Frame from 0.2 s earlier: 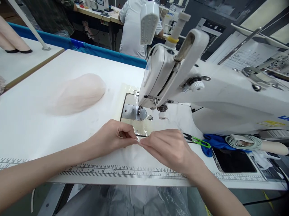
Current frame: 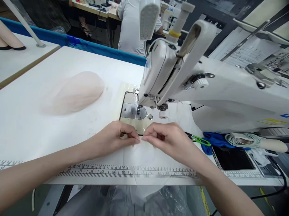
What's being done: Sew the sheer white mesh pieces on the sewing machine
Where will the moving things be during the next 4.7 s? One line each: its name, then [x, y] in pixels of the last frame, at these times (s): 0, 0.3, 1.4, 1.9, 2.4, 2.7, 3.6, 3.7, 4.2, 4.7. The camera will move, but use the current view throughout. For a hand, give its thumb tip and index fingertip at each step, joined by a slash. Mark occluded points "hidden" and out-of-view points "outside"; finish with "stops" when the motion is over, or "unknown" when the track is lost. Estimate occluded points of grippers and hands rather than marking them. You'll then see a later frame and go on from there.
sheer white mesh piece: [140, 154] [138, 133] [141, 126] [141, 126] [141, 126] [143, 125] [140, 124] stops
left hand: [138, 139]/[137, 143] [133, 127]/[137, 125] [136, 125]/[141, 120] [137, 126]/[141, 119] [136, 125]/[140, 120] [134, 124]/[141, 119] [137, 132]/[141, 122] [137, 132]/[141, 123] [137, 127]/[140, 118] [138, 130]/[139, 120]
right hand: [144, 136]/[147, 141] [141, 121]/[139, 124] [145, 120]/[142, 112] [145, 119]/[142, 112] [148, 124]/[145, 123] [150, 125]/[148, 129] [147, 125]/[142, 128] [147, 125]/[143, 127] [148, 121]/[141, 120] [143, 124]/[140, 120]

